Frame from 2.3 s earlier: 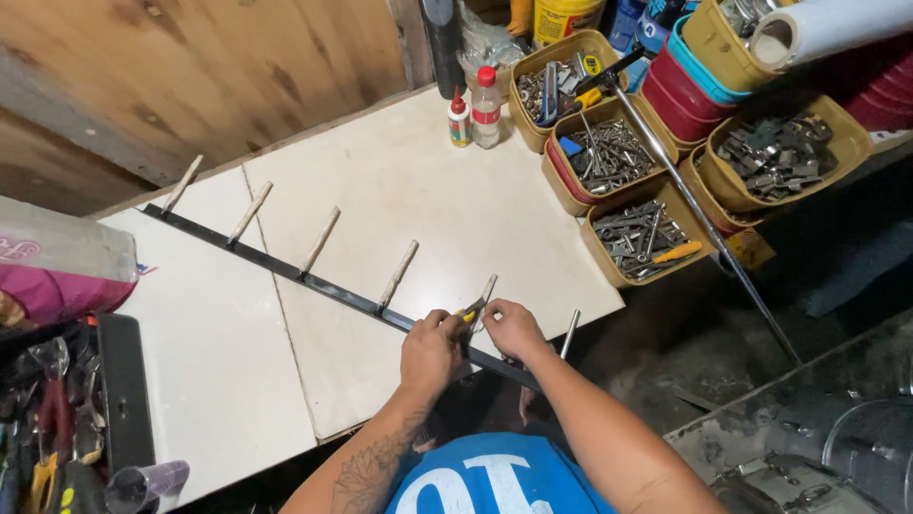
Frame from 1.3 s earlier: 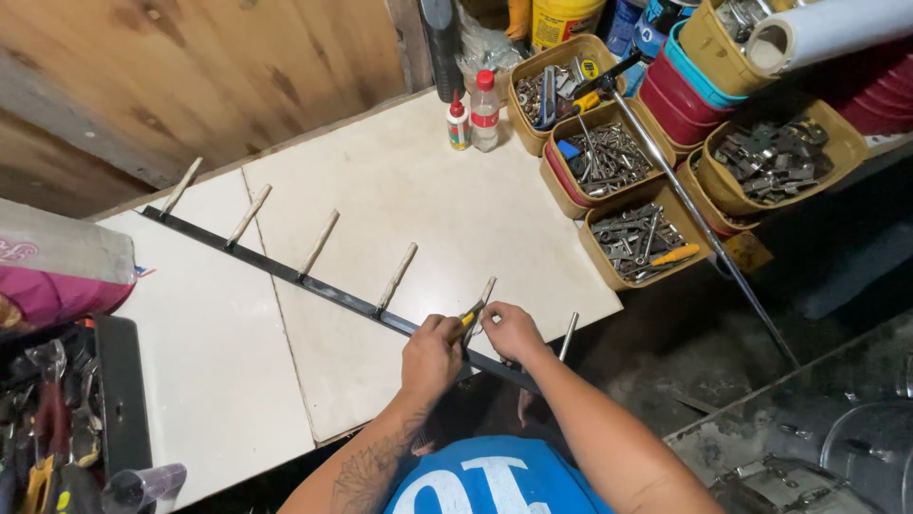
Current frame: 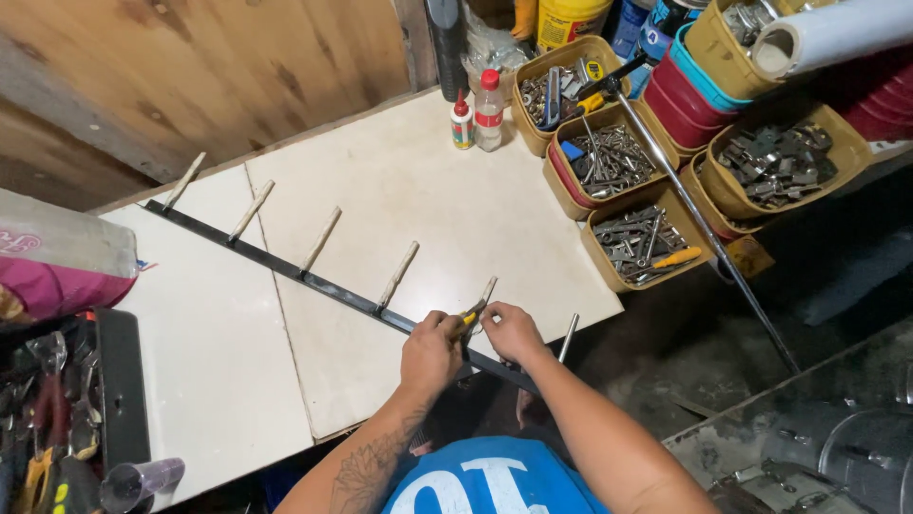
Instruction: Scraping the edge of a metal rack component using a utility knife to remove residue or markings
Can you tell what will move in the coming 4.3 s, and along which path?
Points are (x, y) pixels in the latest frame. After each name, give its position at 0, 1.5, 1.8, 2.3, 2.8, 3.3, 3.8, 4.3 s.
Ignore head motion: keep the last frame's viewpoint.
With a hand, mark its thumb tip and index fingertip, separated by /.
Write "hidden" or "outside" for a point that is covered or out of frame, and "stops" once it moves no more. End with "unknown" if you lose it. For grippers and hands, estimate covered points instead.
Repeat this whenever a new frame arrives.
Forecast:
left hand: (456, 344)/(460, 327) (453, 338)/(460, 325) (451, 339)/(460, 325) (453, 333)/(459, 315) (454, 332)/(459, 317) (452, 325)/(460, 319) (460, 326)/(457, 312) (453, 331)/(461, 318)

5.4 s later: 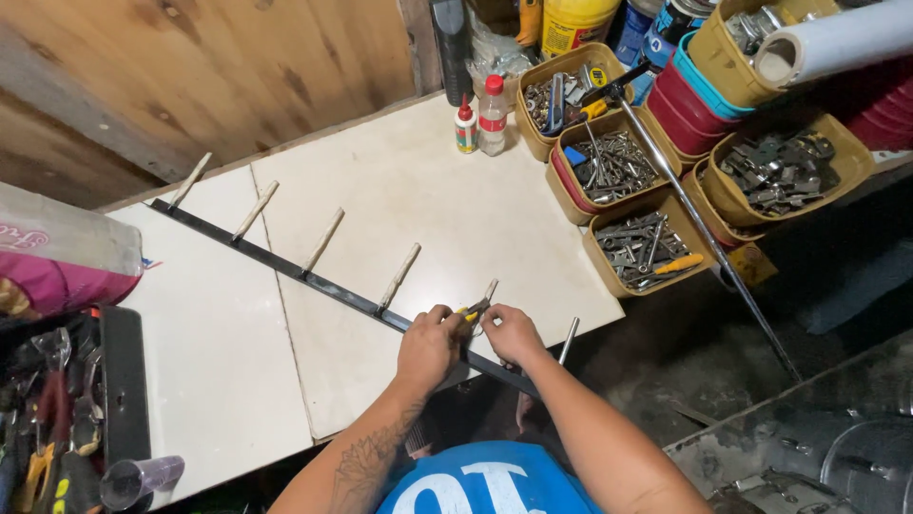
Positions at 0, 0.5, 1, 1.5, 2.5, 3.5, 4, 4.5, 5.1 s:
yellow utility knife: (469, 314) (471, 313) (466, 305) (470, 310) (448, 312) (436, 329) (444, 346) (445, 352) (450, 352)
black metal rack bar with pegs: (342, 294) (342, 293) (342, 292) (342, 293) (342, 296) (332, 315) stops
left hand: (455, 336)/(459, 324) (453, 336)/(462, 324) (445, 323)/(456, 313) (449, 333)/(461, 315) (433, 337)/(438, 318) (428, 349)/(428, 332) (439, 357)/(439, 341) stops
right hand: (485, 320)/(482, 322) (484, 321)/(481, 325) (485, 320)/(482, 322) (483, 319)/(481, 321) (486, 317)/(484, 321) (479, 336)/(476, 337) (478, 340)/(476, 342) stops

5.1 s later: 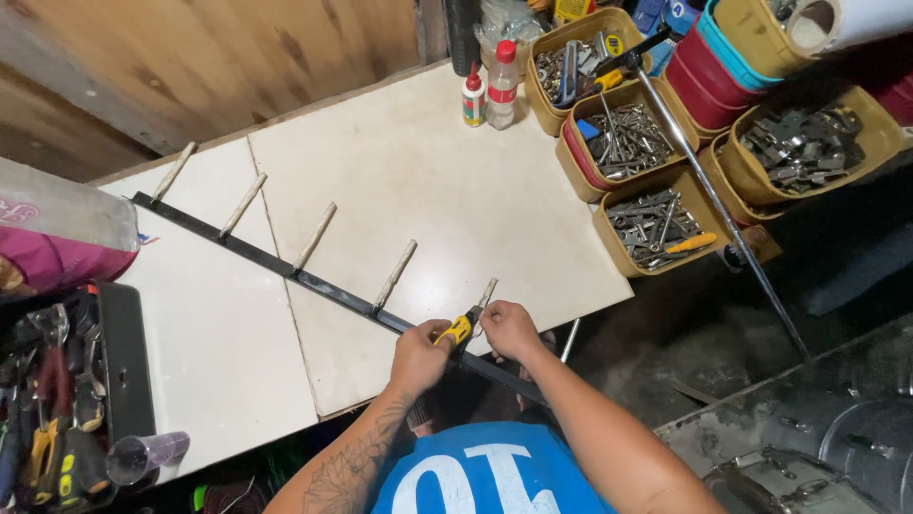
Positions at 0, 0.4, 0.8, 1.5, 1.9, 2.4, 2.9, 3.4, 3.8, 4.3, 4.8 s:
yellow utility knife: (456, 331) (455, 325) (454, 319) (443, 318) (449, 331) stops
left hand: (449, 337)/(447, 325) (449, 336)/(449, 321) (448, 328)/(447, 313) (436, 326)/(434, 312) (443, 338)/(444, 323) (437, 337)/(433, 326) stops

